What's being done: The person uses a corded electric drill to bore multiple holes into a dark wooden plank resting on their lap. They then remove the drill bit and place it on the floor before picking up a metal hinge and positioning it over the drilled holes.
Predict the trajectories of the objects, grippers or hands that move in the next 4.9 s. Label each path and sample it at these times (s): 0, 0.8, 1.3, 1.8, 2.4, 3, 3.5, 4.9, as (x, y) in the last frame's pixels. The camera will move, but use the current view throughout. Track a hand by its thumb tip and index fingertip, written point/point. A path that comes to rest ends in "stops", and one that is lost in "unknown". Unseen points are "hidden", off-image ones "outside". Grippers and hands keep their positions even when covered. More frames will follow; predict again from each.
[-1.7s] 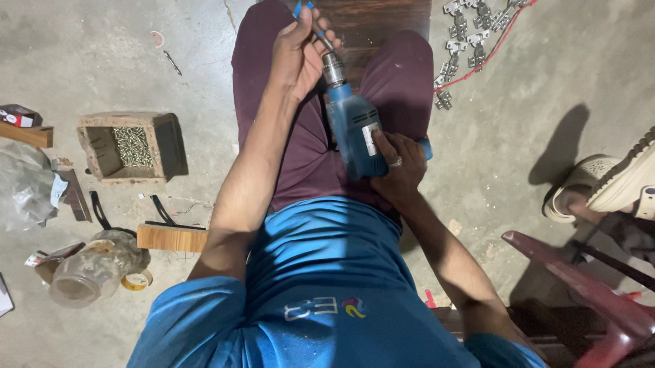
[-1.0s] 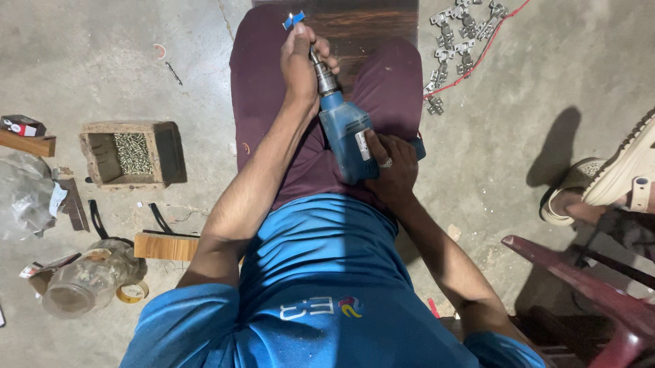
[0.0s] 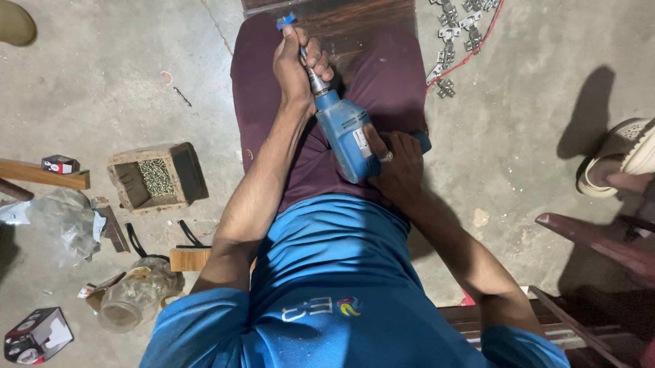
blue corded electric drill: (346, 133) (350, 138) (352, 135) (344, 137) (345, 136) (344, 136) (354, 130) (381, 52)
left hand: (282, 27)/(302, 43) (297, 41)/(314, 57) (349, 82)/(346, 93) (346, 84)/(340, 94) (335, 83)/(332, 94) (337, 81)/(334, 92) (355, 67)/(349, 73) (349, 47)/(366, 54)
right hand: (364, 175)/(367, 126) (360, 163)/(372, 128) (371, 153)/(373, 128) (361, 158)/(365, 133) (350, 170)/(372, 125) (349, 171)/(370, 123) (365, 164)/(375, 125) (386, 58)/(398, 26)

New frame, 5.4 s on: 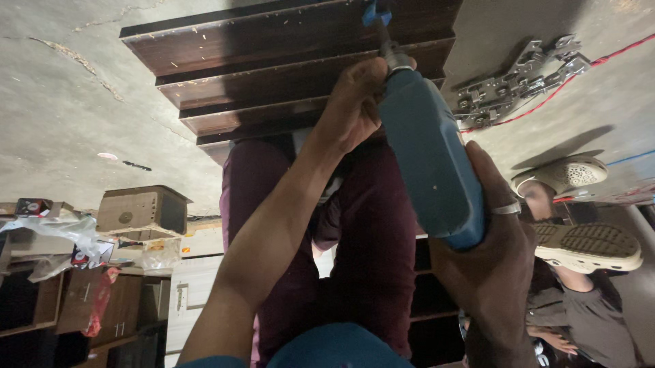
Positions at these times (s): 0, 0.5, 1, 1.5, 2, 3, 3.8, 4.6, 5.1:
blue corded electric drill: (429, 151) (389, 152) (391, 159) (391, 155) (391, 158) (387, 156) (384, 153) (389, 150) (386, 147)
left hand: (372, 71)/(405, 73) (427, 160)/(407, 138) (408, 135)/(397, 132) (408, 136)/(404, 135) (406, 138)/(403, 136) (396, 134)/(400, 136) (390, 126)/(394, 123) (392, 128)/(396, 125) (386, 120)/(391, 116)
right hand: (433, 211)/(478, 147) (386, 226)/(431, 159) (379, 207)/(425, 141) (380, 207)/(426, 148) (378, 204)/(426, 148) (381, 200)/(420, 142) (389, 189)/(415, 137) (397, 184)/(415, 134) (387, 180)/(417, 130)

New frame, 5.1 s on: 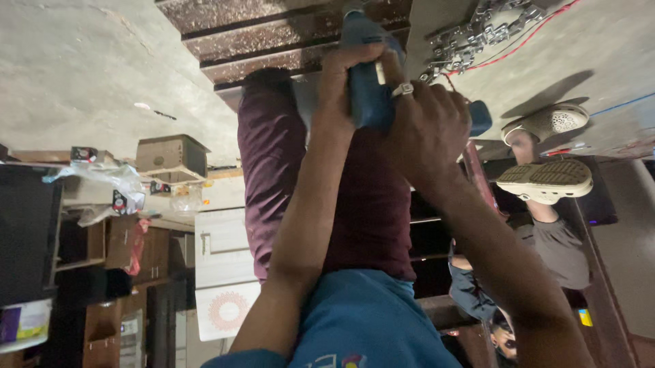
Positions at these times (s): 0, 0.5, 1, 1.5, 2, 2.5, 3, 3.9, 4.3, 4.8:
blue corded electric drill: (369, 75) (367, 68) (379, 67) (384, 64) (384, 91) (393, 108) (384, 92) (386, 94) (380, 91) (373, 88)
left hand: (371, 47)/(378, 44) (367, 38)/(377, 40) (383, 37)/(393, 33) (390, 39)/(398, 34) (353, 10)/(382, 17) (353, 21)/(394, 31) (341, 14)/(393, 13) (413, 78)/(403, 73) (396, 66)/(399, 69) (383, 66)/(393, 67)
right hand: (370, 107)/(394, 49) (390, 100)/(393, 49) (388, 112)/(401, 41) (392, 109)/(408, 39) (394, 137)/(415, 69) (396, 162)/(426, 102) (397, 146)/(420, 80) (376, 148)/(420, 82) (377, 140)/(410, 70) (385, 143)/(396, 99)

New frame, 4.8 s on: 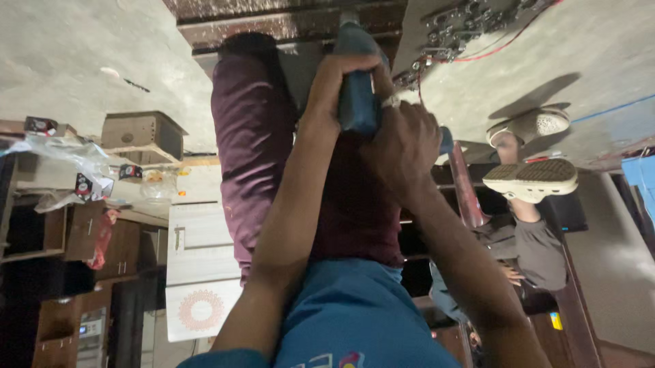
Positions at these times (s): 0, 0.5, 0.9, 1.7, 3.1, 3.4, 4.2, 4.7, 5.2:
left hand: (369, 61)/(378, 63) (364, 60)/(372, 64) (358, 52)/(366, 55) (355, 51)/(360, 61) (364, 42)/(370, 41) (362, 44)/(369, 45) (341, 36)/(368, 45) (331, 32)/(367, 46) (332, 30)/(371, 42)
right hand: (370, 135)/(382, 91) (367, 135)/(380, 112) (360, 123)/(380, 96) (361, 110)/(371, 72) (349, 115)/(381, 52) (349, 111)/(377, 51) (385, 139)/(391, 75) (382, 138)/(394, 85) (377, 144)/(395, 83)

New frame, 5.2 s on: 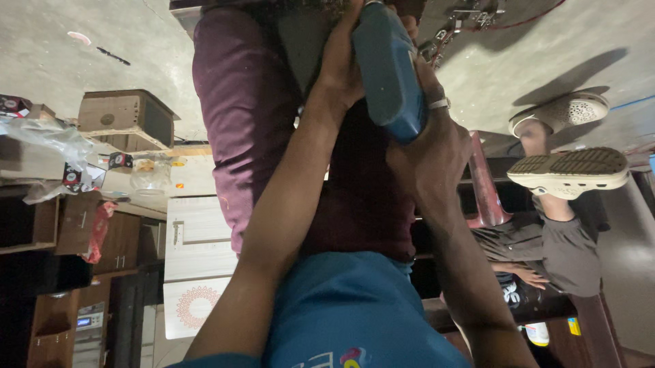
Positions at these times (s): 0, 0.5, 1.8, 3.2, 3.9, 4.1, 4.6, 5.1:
blue corded electric drill: (388, 70) (389, 70) (378, 78) (371, 68) (367, 71) (370, 72) (372, 69) (365, 60)
left hand: outside/(396, 13) (355, 1)/(398, 18) (398, 56)/(394, 58) (380, 43)/(386, 47) (376, 50)/(385, 52) (379, 49)/(386, 56) (378, 41)/(386, 47) (373, 29)/(380, 35)
right hand: (397, 129)/(426, 60) (399, 126)/(427, 59) (387, 130)/(415, 61) (384, 119)/(399, 88) (391, 114)/(395, 67) (385, 114)/(396, 57) (384, 109)/(398, 68) (382, 101)/(391, 55)

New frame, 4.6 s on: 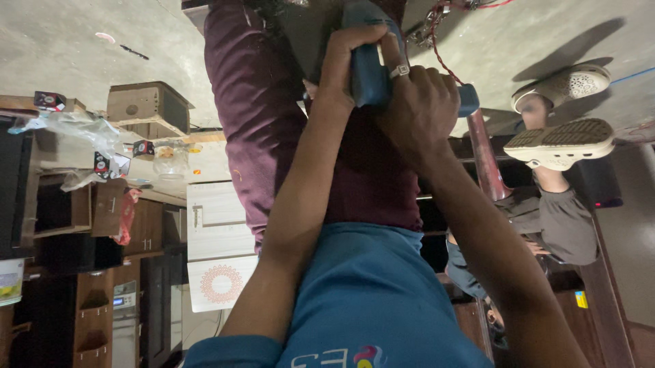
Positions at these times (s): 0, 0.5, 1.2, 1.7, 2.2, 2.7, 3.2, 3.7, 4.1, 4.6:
blue corded electric drill: (370, 54) (363, 45) (367, 45) (371, 40) (374, 43) (374, 42) (375, 39) (382, 71) (381, 60) (376, 52)
left hand: (376, 26)/(385, 31) (370, 13)/(378, 19) (365, 15)/(384, 15) (376, 8)/(384, 17) (386, 10)/(395, 30) (381, 12)/(391, 23) outside outside outside outside
right hand: (385, 95)/(396, 52) (382, 87)/(388, 39) (392, 68)/(398, 48) (393, 90)/(394, 26) (397, 79)/(399, 20) (393, 74)/(401, 19) (403, 102)/(399, 26) (400, 121)/(418, 56) (402, 114)/(415, 45) (391, 108)/(406, 36)

